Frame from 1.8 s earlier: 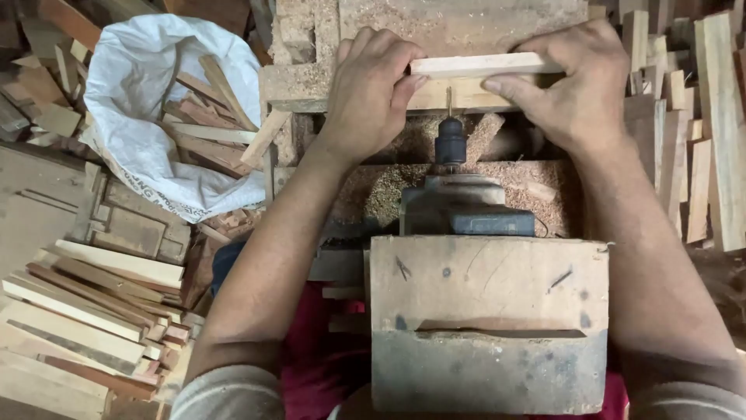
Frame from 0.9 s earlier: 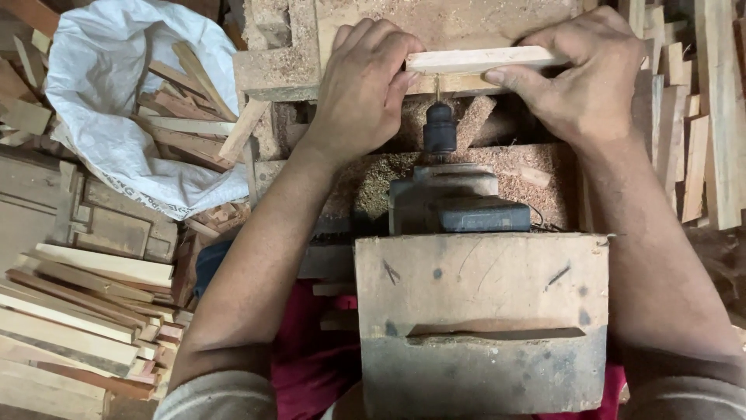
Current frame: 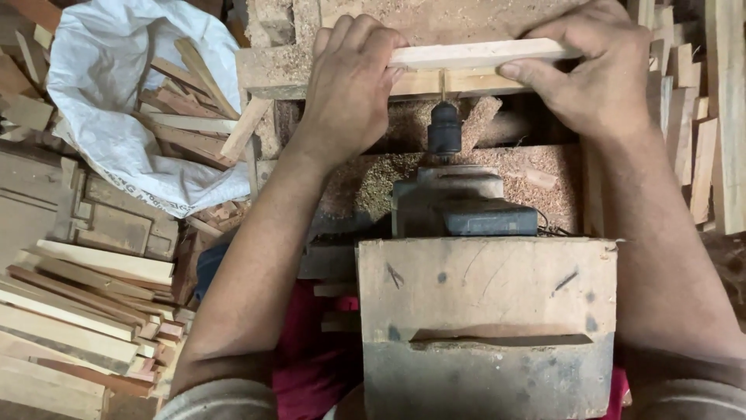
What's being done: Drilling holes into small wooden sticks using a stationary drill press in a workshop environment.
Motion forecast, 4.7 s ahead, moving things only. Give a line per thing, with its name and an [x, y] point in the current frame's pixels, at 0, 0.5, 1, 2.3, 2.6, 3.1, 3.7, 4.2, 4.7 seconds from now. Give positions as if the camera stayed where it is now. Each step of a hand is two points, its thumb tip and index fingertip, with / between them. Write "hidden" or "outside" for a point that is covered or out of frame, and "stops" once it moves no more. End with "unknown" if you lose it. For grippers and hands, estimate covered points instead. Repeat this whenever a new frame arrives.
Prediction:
pale wooden stick: [480, 52] [478, 58] [452, 52] [434, 57] [432, 65] [405, 54] [404, 64] [380, 59] [377, 66]
left hand: [387, 74]/[402, 48] [390, 77]/[402, 51] [414, 63]/[410, 46] [420, 64]/[403, 54] [414, 76]/[407, 58] [418, 60]/[404, 48] [411, 73]/[406, 55] [412, 66]/[407, 48] [408, 76]/[405, 52]
right hand: [498, 63]/[523, 40] [498, 64]/[519, 43] [475, 65]/[497, 39] [474, 67]/[490, 47] [472, 75]/[489, 56] [469, 64]/[479, 41] [469, 72]/[479, 49] [464, 63]/[467, 37] [460, 71]/[467, 46]

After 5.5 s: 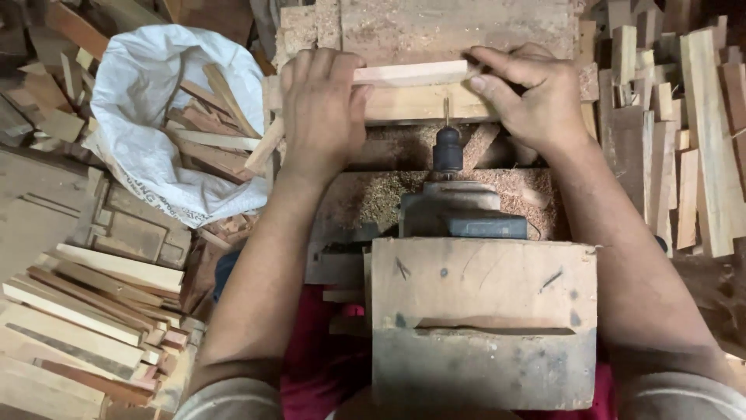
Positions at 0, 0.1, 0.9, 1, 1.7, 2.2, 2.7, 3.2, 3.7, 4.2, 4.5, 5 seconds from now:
pale wooden stick: [382, 76] [359, 66] [208, 122] hidden hidden hidden hidden [240, 125] stops
orange-edged wooden stick: hidden hidden hidden hidden outside outside outside [626, 94] [494, 80] [534, 81] [503, 96] [492, 104]
left hand: [369, 79]/[361, 63] [340, 81]/[334, 65] [173, 87]/[167, 103] [194, 65]/[179, 63] [411, 71]/[404, 29] [418, 83]/[416, 45] [417, 83]/[418, 49] [409, 76]/[404, 38] [396, 77]/[405, 47] [409, 84]/[406, 45] [426, 95]/[428, 72] [419, 100]/[430, 84]
right hand: [470, 80]/[477, 49] [469, 82]/[472, 56] [485, 72]/[488, 53] [483, 72]/[485, 58] [692, 57]/[724, 28] outside outside [574, 77]/[577, 60] [534, 63]/outside [534, 67]/[540, 51] [489, 102]/[508, 57] [486, 101]/[510, 76]

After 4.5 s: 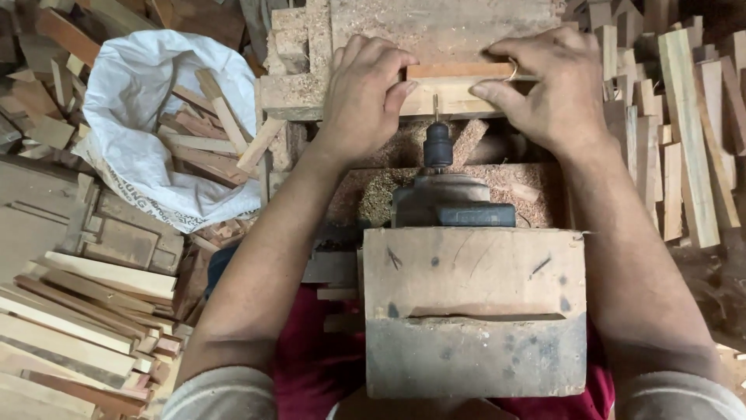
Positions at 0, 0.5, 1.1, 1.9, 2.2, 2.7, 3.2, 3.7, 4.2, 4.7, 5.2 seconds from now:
orange-edged wooden stick: [484, 72] [474, 79] [471, 92] [458, 80] [458, 82] [435, 75] [431, 83] [424, 69] [431, 77] [411, 68] [412, 74]
left hand: [414, 85]/[415, 63] [406, 91]/[417, 74] [407, 108]/[416, 93] [380, 91]/[395, 75] [380, 99]/[398, 82] [406, 84]/[403, 72] [403, 96]/[404, 86] [409, 85]/[400, 72] [408, 87]/[398, 81] [404, 80]/[401, 67] [403, 84]/[401, 75]
right hand: [475, 92]/[492, 47] [472, 90]/[494, 65] [469, 106]/[493, 84] [479, 88]/[499, 73] [479, 94]/[498, 79] [457, 89]/[478, 70] [458, 100]/[478, 77] [468, 84]/[484, 68] [469, 92]/[486, 74] [460, 83]/[470, 65] [460, 87]/[471, 70]

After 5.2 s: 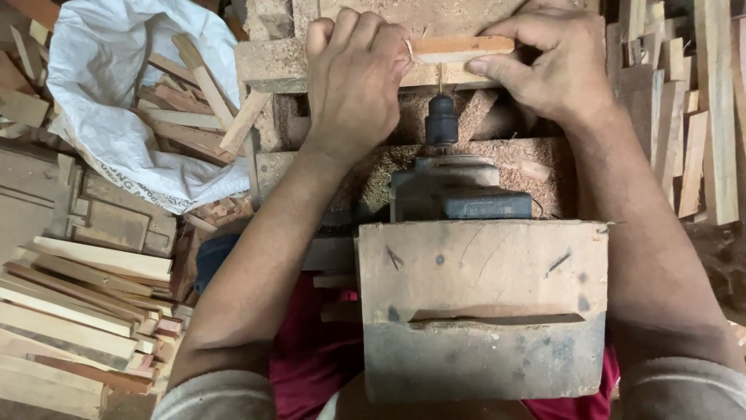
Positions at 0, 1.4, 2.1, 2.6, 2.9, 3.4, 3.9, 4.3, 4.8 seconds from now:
orange-edged wooden stick: [414, 49] [379, 65] [186, 91] hidden hidden hidden hidden hidden [192, 124]
yellowish wooden stick: hidden hidden hidden hidden hidden [702, 166] [702, 166] [710, 169] [716, 81]
long pale wooden slat with gray streak: [717, 107] [717, 107] [717, 107] [717, 107] [717, 107] [733, 114] [730, 106] [730, 80] [730, 80]
left hand: [402, 55]/[399, 44] [403, 70]/[399, 56] [186, 92]/[159, 60] [186, 75]/[183, 73] [288, 11]/outside [339, 41]/[341, 23] [339, 44]/[345, 27] [338, 43]/[344, 30] [333, 25]/[335, 14]
right hand: [467, 58]/[480, 37] [464, 80]/[466, 51] [473, 48]/[478, 6] [460, 46]/[459, 26] [543, 42]/[552, 15] outside [731, 136]/outside [700, 158]/[713, 144] [719, 59]/[732, 42]

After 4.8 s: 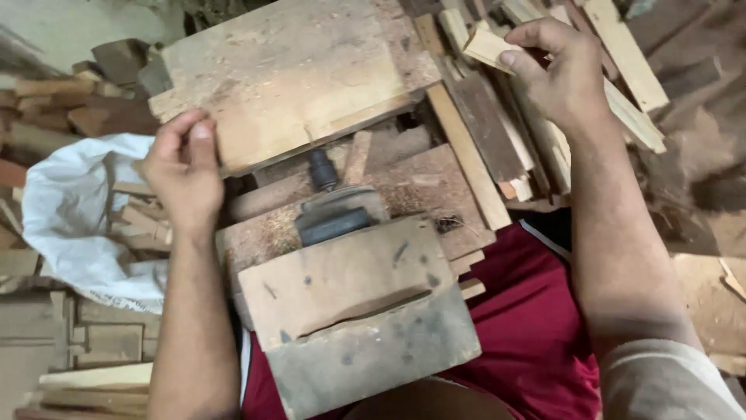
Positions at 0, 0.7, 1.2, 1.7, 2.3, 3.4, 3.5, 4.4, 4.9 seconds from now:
yellowish wooden stick: [519, 68] [331, 93] [347, 95] [354, 96] [353, 102] [325, 107] [324, 108] [314, 110] [293, 113]
left hand: [202, 123]/[201, 114] [274, 129]/[275, 109] [274, 128]/[283, 110] [287, 132]/[285, 113] [285, 136]/[283, 124] [277, 132]/[278, 118] [274, 137]/[277, 120] [256, 141]/[262, 122] [276, 125]/[268, 116]
right hand: [507, 53]/[509, 40] [336, 115]/[322, 68] [349, 102]/[352, 84] [352, 104]/[360, 87] [352, 108]/[358, 93] [330, 111]/[335, 98] [329, 112]/[333, 94] [333, 111]/[340, 93] [317, 115]/[320, 96]

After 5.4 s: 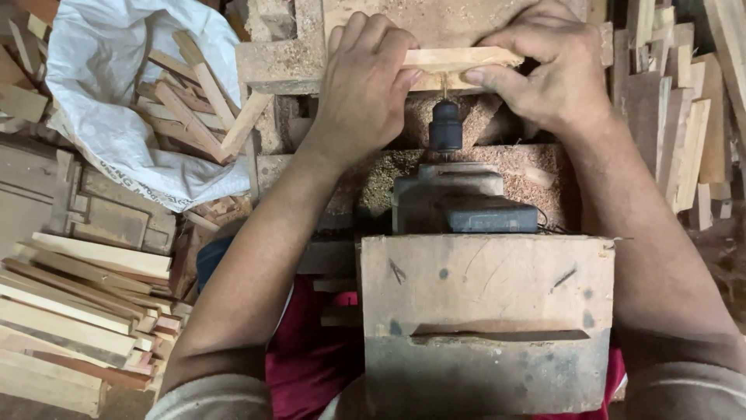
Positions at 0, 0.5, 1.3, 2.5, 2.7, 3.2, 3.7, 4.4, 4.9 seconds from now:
yellowish wooden stick: [434, 58] [413, 54] [406, 59] [388, 72] [363, 29] [140, 112] hidden hidden hidden
left hand: [416, 68]/[410, 58] [422, 59]/[413, 42] [412, 66]/[407, 54] [392, 77]/[413, 57] [382, 43]/outside [169, 117]/[188, 131] [191, 51]/[187, 36] [295, 49]/[302, 37] [302, 49]/[306, 36]
right hand: [461, 72]/[479, 47] [469, 63]/[477, 38] [466, 68]/[477, 37] [464, 73]/[466, 55] [461, 43]/[468, 11] [443, 60]/[449, 27] [471, 51]/[473, 36] [736, 128]/[738, 124] [700, 167]/[723, 154]

